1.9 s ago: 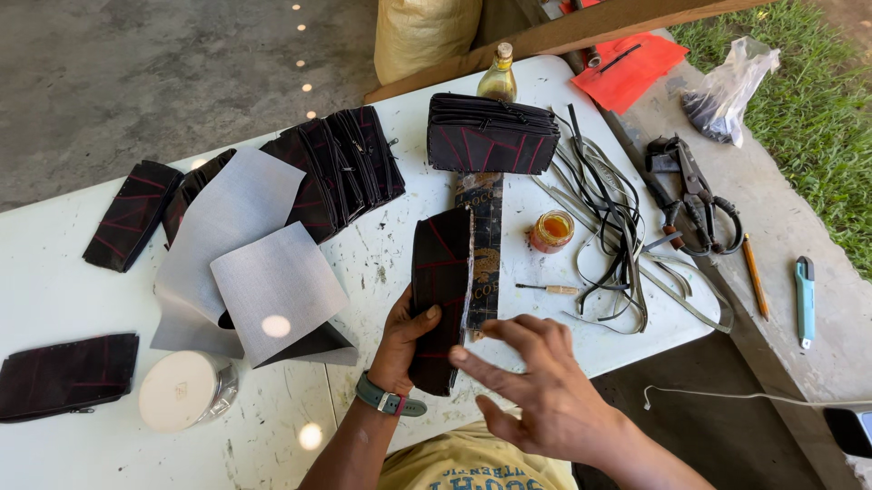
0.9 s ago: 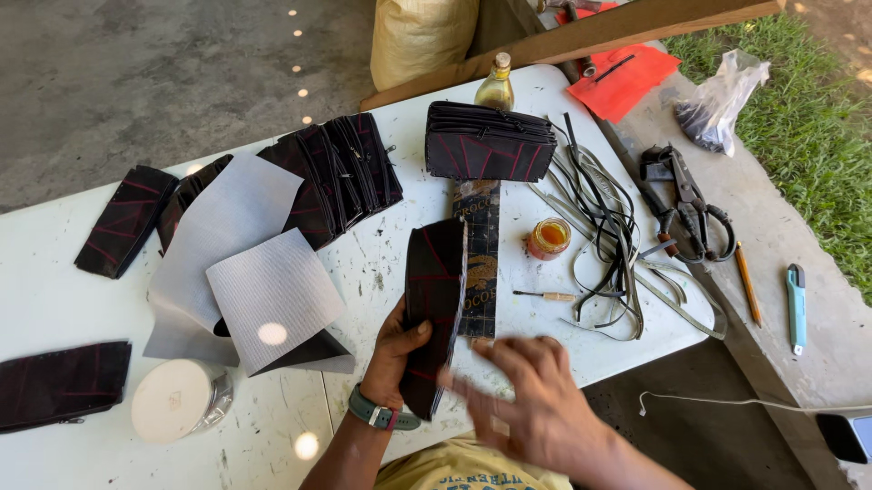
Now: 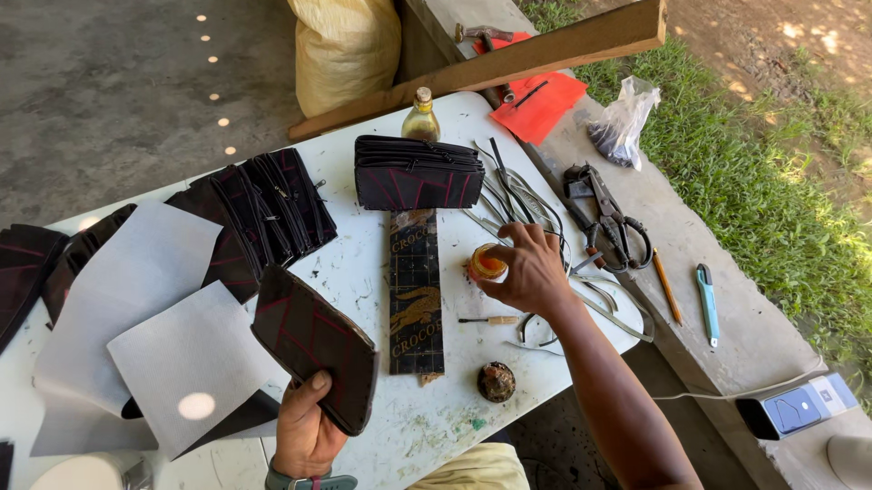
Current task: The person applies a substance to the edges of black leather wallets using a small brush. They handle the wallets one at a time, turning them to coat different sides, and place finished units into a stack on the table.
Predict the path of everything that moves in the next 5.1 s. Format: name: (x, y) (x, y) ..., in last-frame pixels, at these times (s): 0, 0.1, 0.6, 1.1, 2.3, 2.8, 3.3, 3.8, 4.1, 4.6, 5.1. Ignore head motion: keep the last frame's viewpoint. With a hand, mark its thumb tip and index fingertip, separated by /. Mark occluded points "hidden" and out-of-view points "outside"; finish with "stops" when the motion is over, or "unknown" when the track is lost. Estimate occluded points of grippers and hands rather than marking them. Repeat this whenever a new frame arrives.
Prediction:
black wallet with red stitching: (315, 346) (325, 342) (360, 323) (366, 327) (362, 326) (354, 322) (347, 324) (351, 323) (352, 323) (358, 328) (365, 338)
left hand: (322, 372)/(330, 337) (329, 373)/(337, 334) (359, 337)/(362, 334) (359, 342)/(361, 339) (353, 334)/(349, 339) (349, 331)/(350, 333) (351, 334)/(347, 323) (353, 335)/(350, 331) (352, 334)/(349, 332) (355, 339)/(355, 339) (359, 365)/(365, 333)
right hand: (477, 286)/(486, 261) (481, 291)/(489, 265) (478, 398)/(461, 319) (443, 391)/(438, 322) (446, 384)/(435, 306) (418, 392)/(389, 346) (427, 394)/(390, 371) (421, 391)/(395, 355) (421, 392)/(385, 360) (432, 373)/(403, 343) (464, 321)/(453, 273)

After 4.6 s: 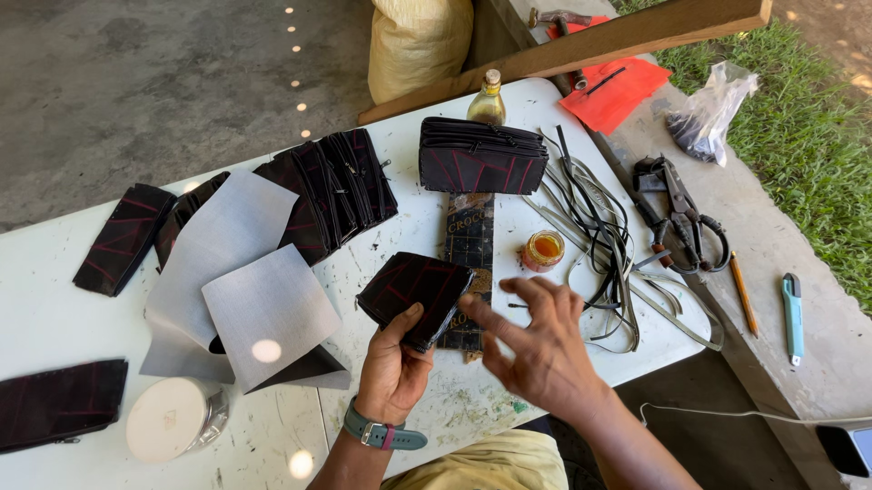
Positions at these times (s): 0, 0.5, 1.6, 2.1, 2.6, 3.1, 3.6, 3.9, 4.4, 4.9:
black wallet with red stitching: (414, 298) (420, 308) (337, 407) (332, 417) (326, 413) (356, 377) (431, 381) (440, 387) (434, 382) (432, 381)
left hand: (410, 308)/(411, 309) (412, 332)/(420, 304) (335, 368)/(349, 395) (344, 380)/(349, 399) (340, 373)/(343, 388) (355, 382)/(374, 359) (421, 423)/(429, 400) (429, 435)/(439, 414) (434, 445)/(432, 406) (435, 427)/(425, 384)
right hand: (483, 347)/(459, 311) (518, 302)/(512, 252) (554, 427)/(473, 368) (523, 431)/(476, 392) (503, 458)/(463, 390) (555, 275)/(556, 248) (521, 308)/(523, 271) (515, 357)/(465, 299) (506, 360)/(473, 306) (525, 404)/(508, 361)

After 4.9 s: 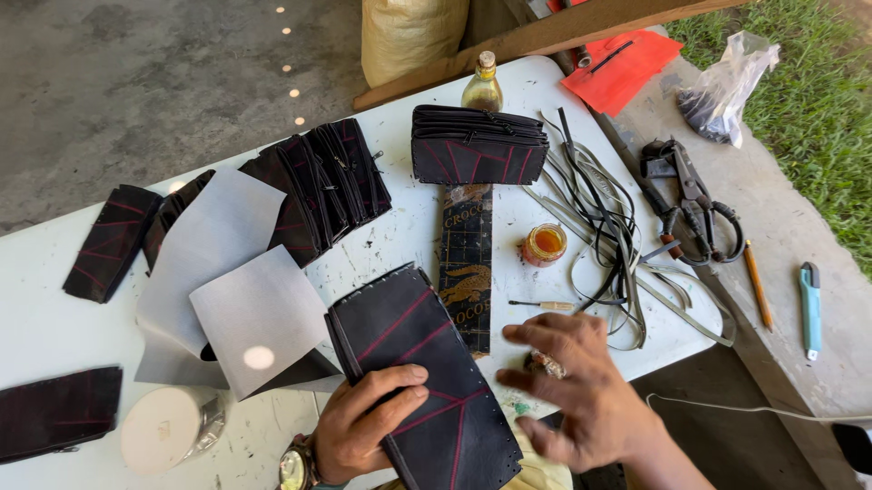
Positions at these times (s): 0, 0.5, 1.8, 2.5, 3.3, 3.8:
black wallet with red stitching: (424, 384) (410, 367) (385, 340) (366, 326) (370, 306) (374, 301)
left hand: (428, 431)/(417, 388) (425, 421)/(418, 390) (429, 399)/(400, 358) (412, 369)/(381, 338) (415, 347)/(385, 317) (417, 343)/(390, 313)
right hand: (522, 407)/(504, 362) (531, 265)/(541, 243) (515, 407)/(483, 343) (491, 396)/(483, 344) (483, 407)/(466, 358) (472, 428)/(450, 394)

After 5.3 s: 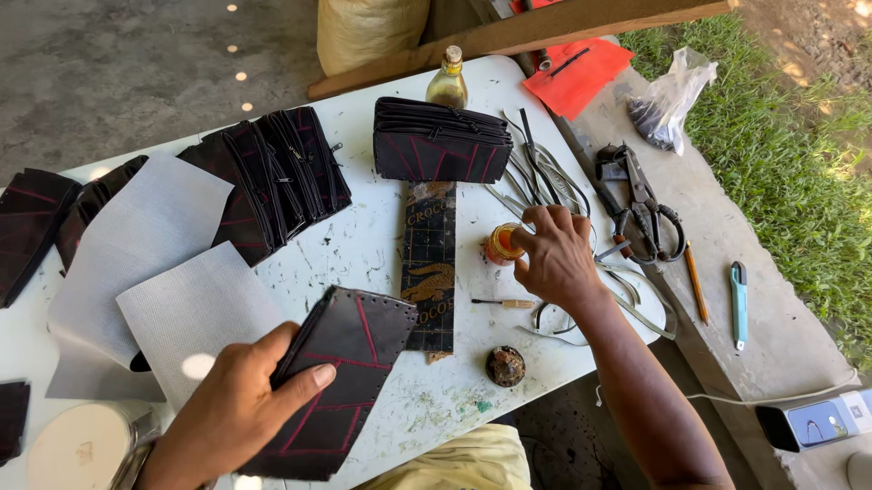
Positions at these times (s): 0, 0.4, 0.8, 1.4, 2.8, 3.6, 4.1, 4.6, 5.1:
black wallet with red stitching: (331, 385) (355, 419) (362, 432) (361, 429) (364, 398) (378, 418) (374, 413) (366, 402) (365, 396)
left hand: (329, 376)/(299, 378) (365, 389)/(388, 347) (374, 402)/(400, 361) (375, 398)/(399, 360) (369, 373)/(380, 334) (389, 389)/(406, 350) (380, 384)/(393, 341) (370, 369)/(377, 333) (366, 364)/(371, 325)
right hand: (517, 262)/(514, 240) (483, 358)/(451, 306) (460, 374)/(419, 321) (453, 366)/(424, 315) (500, 270)/(507, 240) (481, 368)/(445, 326) (480, 375)/(450, 332) (478, 380)/(452, 336) (462, 373)/(438, 322)

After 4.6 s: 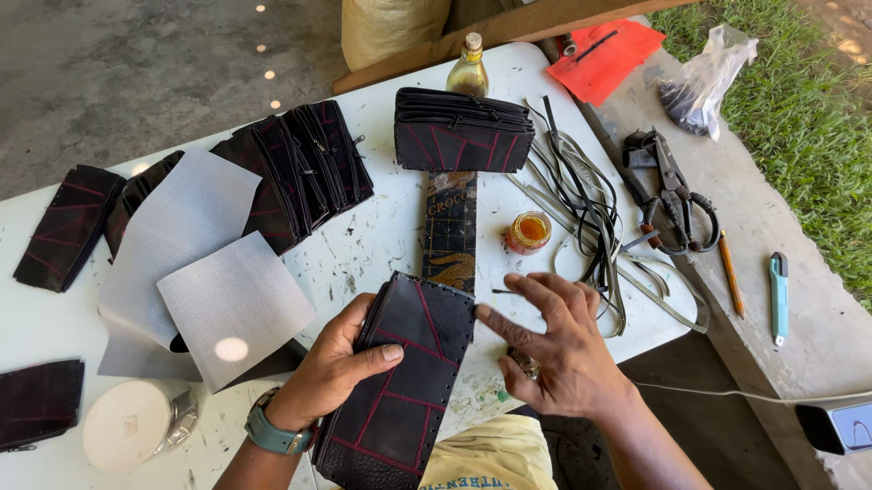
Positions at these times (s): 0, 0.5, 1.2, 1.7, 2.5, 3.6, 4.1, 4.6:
black wallet with red stitching: (395, 382) (394, 377) (402, 333) (409, 346) (384, 331) (376, 295) (394, 308) (390, 307)
left hand: (399, 350)/(406, 316) (395, 345)/(400, 308) (395, 355)/(395, 310) (409, 366)/(416, 340) (386, 352)/(389, 313) (392, 320)/(390, 299) (404, 331)/(403, 305) (399, 328)/(398, 303)
right hand: (506, 366)/(481, 320) (490, 358)/(466, 306) (540, 253)/(538, 236) (519, 343)/(467, 282) (482, 384)/(442, 319) (529, 264)/(538, 238) (523, 339)/(485, 289) (493, 364)/(464, 317)

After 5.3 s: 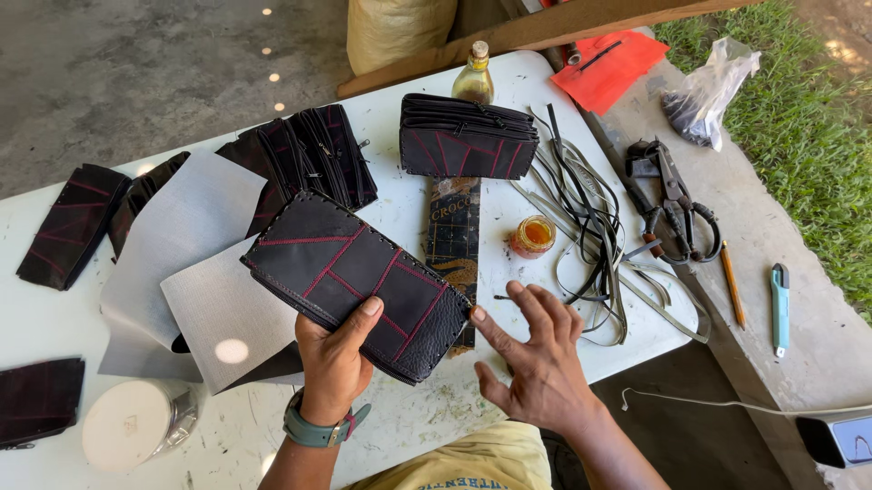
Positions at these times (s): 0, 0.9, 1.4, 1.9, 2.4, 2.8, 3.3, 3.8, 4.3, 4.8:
black wallet with red stitching: (358, 286) (362, 277) (363, 275) (370, 274) (399, 283) (386, 265) (483, 160) stops
small wooden-handled brush: (505, 298) (505, 298) (505, 298) (505, 298) (505, 298) (505, 298) (505, 298) (505, 298) (538, 301) (593, 246)
left hand: (375, 302)/(361, 273) (379, 291)/(364, 264) (381, 286)/(363, 260) (382, 283)/(364, 257) (389, 286)/(393, 270) (371, 269)/(378, 232) (465, 162)/(469, 155) (477, 155)/(480, 148) (367, 126)/(370, 114) (298, 222)/(305, 227)
right hand: (476, 369)/(469, 316) (467, 388)/(450, 338) (479, 381)/(470, 331) (474, 383)/(453, 354) (475, 349)/(469, 304) (570, 296)/(598, 241) (622, 306)/(672, 263) (600, 309)/(634, 266) (555, 318)/(551, 277) (607, 259)/(624, 225)

